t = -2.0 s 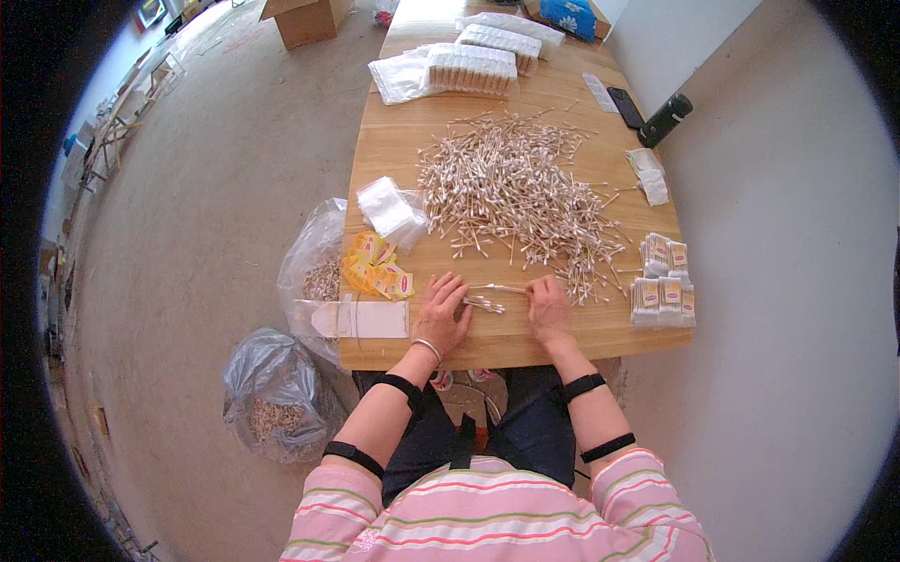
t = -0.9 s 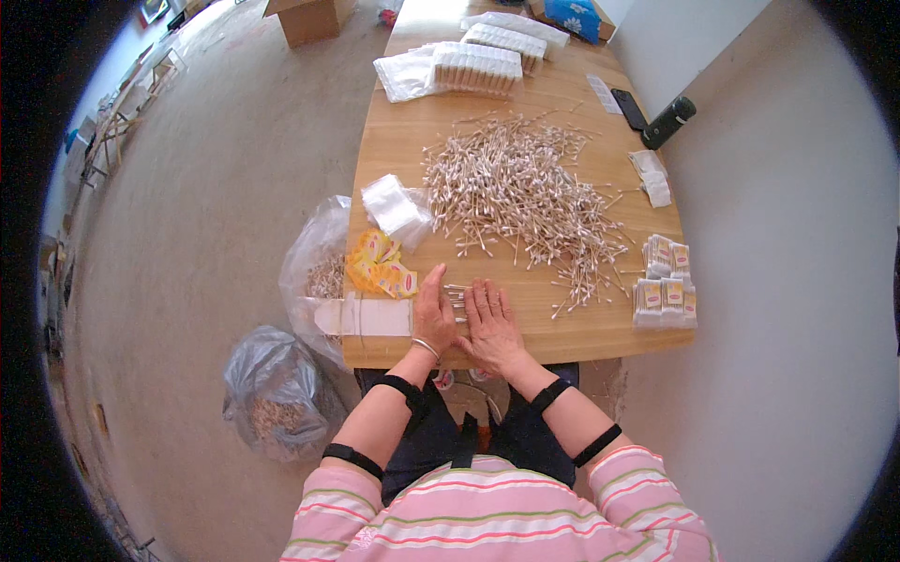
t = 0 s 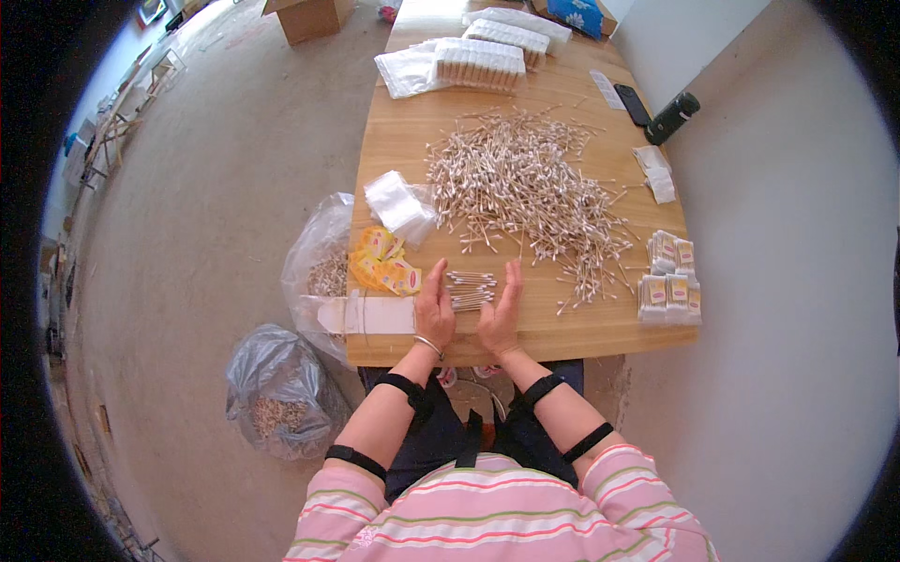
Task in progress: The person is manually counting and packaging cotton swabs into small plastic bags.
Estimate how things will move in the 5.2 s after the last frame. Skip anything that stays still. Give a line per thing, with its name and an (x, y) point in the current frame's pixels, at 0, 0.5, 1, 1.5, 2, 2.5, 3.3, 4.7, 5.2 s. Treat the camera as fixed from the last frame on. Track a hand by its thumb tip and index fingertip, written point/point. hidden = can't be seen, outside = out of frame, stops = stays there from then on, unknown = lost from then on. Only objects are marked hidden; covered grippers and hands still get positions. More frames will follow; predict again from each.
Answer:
bunch of cotton swabs: (471, 291) (465, 293) (463, 298) (467, 295) (467, 300) (459, 301) (460, 304) (456, 301) (452, 301)
left hand: (441, 291)/(441, 261) (441, 288)/(439, 260) (440, 288)/(440, 259) (440, 283)/(439, 260) (443, 289)/(442, 264) (437, 286)/(439, 265) (432, 286)/(440, 267) (461, 346)/(454, 314) (458, 345)/(449, 311)
right hand: (488, 301)/(510, 264) (479, 301)/(475, 282) (475, 299)/(470, 284) (482, 294)/(482, 280) (481, 298)/(483, 283) (475, 298)/(485, 271) (452, 331)/(471, 283) stops

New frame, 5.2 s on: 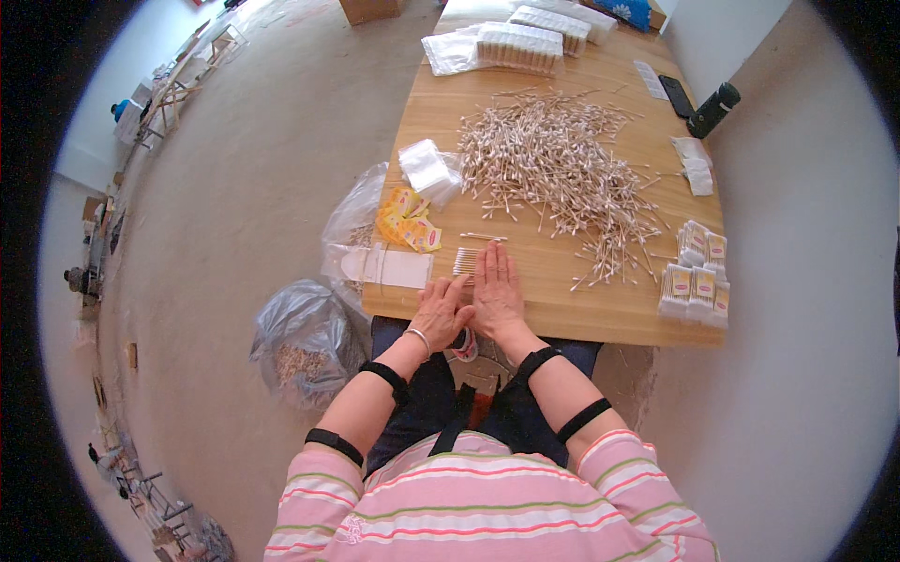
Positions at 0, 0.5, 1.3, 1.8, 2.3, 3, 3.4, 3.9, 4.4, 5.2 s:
bunch of cotton swabs: (471, 266) (469, 266) (471, 265) (474, 267) (475, 267) (474, 274) (470, 276) (448, 277) (422, 273) (404, 270)
left hand: (470, 309)/(466, 275) (471, 306)/(464, 272) (478, 301)/(469, 267) (479, 294)/(470, 260) (470, 287)/(470, 259) (467, 283)/(465, 252) (457, 263)/(455, 241) (427, 258)/(437, 244) (399, 257)/(411, 245) (384, 257)/(396, 246)

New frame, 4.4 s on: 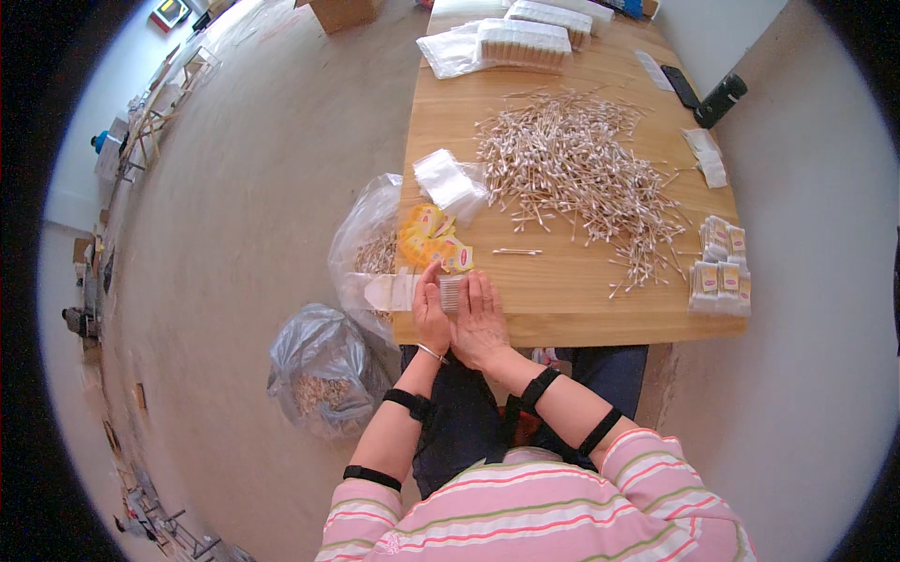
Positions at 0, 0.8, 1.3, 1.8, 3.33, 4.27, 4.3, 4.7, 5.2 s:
bunch of cotton swabs: (453, 294) (433, 292) (416, 290) (413, 290) (399, 291) (402, 285) (403, 284) (395, 291) (395, 287)
left hand: (428, 281)/(438, 264) (412, 281)/(421, 267) (391, 311)/(392, 271) (400, 312)/(400, 273) (395, 276)/(399, 278) (390, 270)/(394, 278) (391, 271)/(394, 279) (370, 283)/(382, 288) (392, 295)/(397, 301)
right hand: (446, 321)/(466, 278) (427, 322)/(441, 280) (413, 321)/(430, 275) (405, 319)/(423, 274) (404, 316)/(407, 267) (400, 294)/(413, 248) (399, 294)/(412, 248) (414, 289)/(423, 246) (404, 288)/(411, 252)

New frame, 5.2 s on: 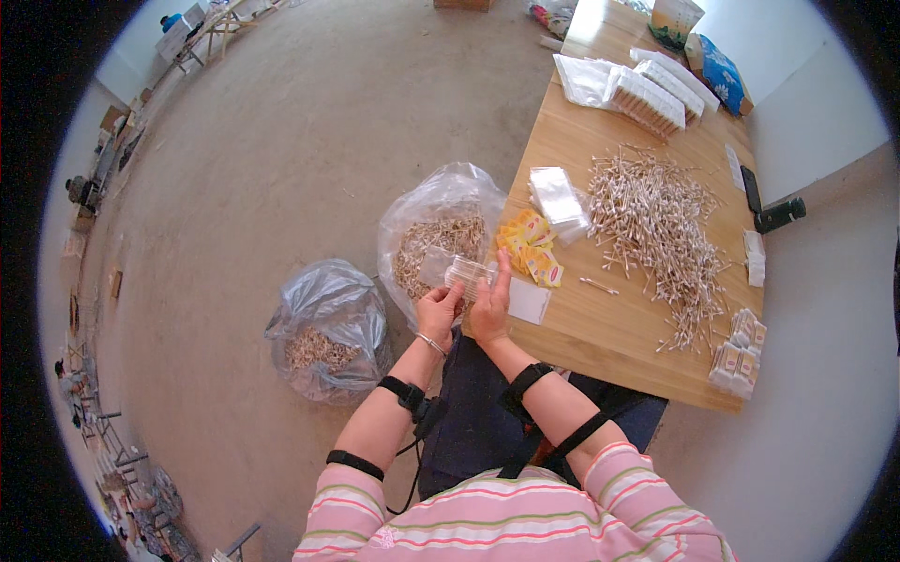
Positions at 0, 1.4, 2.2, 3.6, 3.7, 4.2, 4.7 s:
small clear plastic bag: (456, 273) (460, 277) (464, 276) (476, 281) stops
yellow label card: hidden hidden (524, 267) (544, 265) (548, 264) (491, 282) (489, 286)
left hand: (461, 283)/(461, 291) (452, 261)/(453, 258) (444, 251)/(421, 236) (462, 250)/(449, 265) stops
right hand: (483, 281)/(501, 250) (470, 276)/(486, 247) (491, 277)/(506, 250) (554, 275)/(554, 264) (559, 268)/(558, 261) (497, 276)/(497, 274) (496, 280)/(495, 281)

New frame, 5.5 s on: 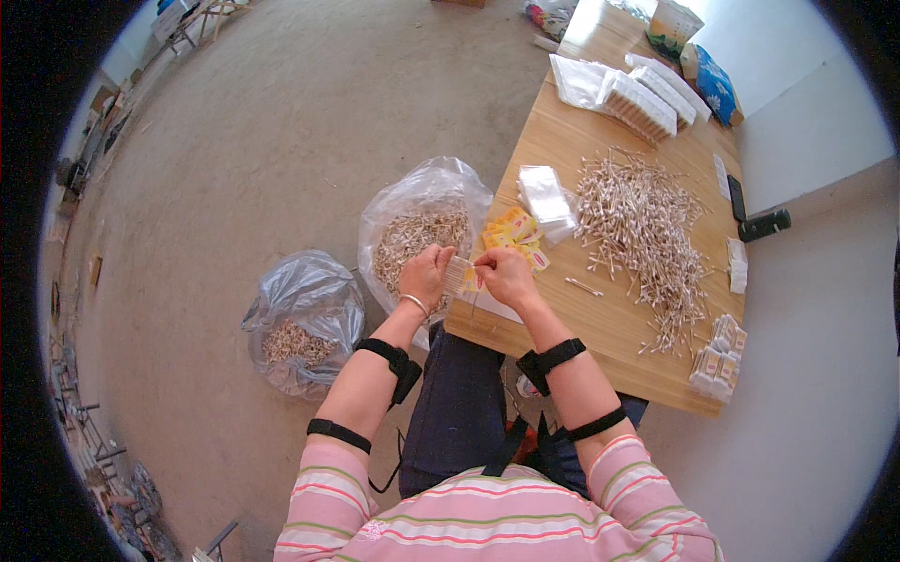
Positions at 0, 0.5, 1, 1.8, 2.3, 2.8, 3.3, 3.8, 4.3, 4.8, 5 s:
right hand: (480, 267)/(480, 266) (469, 268)/(469, 269) (478, 278)/(479, 271) (481, 277)/(486, 264) (438, 304)/(476, 273) (454, 300)/(490, 274) (470, 273)/(478, 285) (474, 276)/(477, 281) (474, 280)/(478, 283) (474, 280)/(478, 283) (467, 279)/(470, 284)

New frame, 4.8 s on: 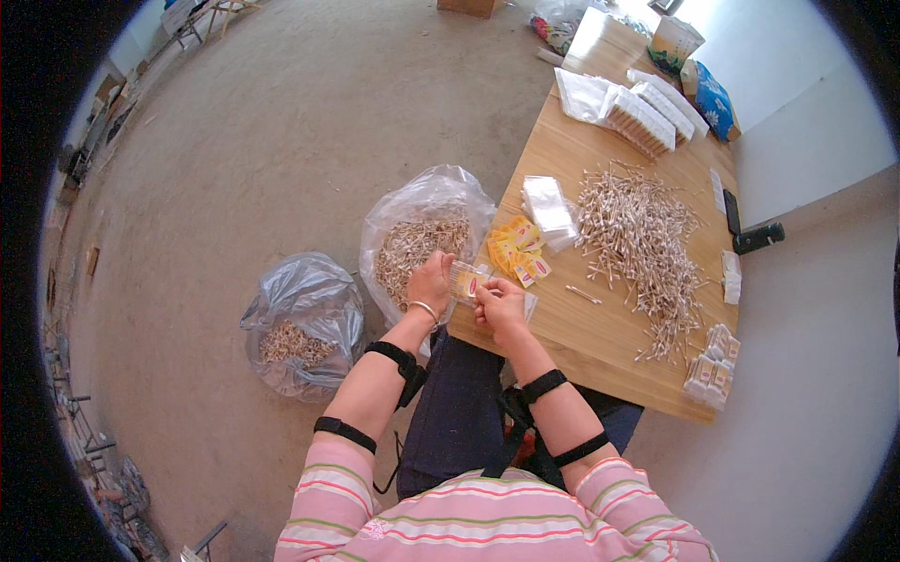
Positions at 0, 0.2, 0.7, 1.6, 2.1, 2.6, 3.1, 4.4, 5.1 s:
pair of cotton swabs: (582, 294) (582, 294) (582, 294) (582, 294) (582, 294) (561, 328) hidden hidden hidden
handful of cotton swabs: hidden hidden hidden hidden hidden hidden (588, 304) (591, 333) (601, 329)
left hand: (452, 253)/(443, 263) (451, 254)/(443, 263) (444, 252)/(440, 257) (442, 258)/(441, 263) (426, 253)/(415, 240) (556, 331)/(559, 324) (562, 335)/(562, 330) stops
right hand: (476, 286)/(479, 289) (469, 285)/(472, 290) (468, 305)/(501, 281) (441, 297)/(487, 269) (528, 296)/(553, 274) (597, 333)/(603, 323) (582, 319)/(594, 301) (590, 353)/(610, 335) (618, 347)/(629, 332)

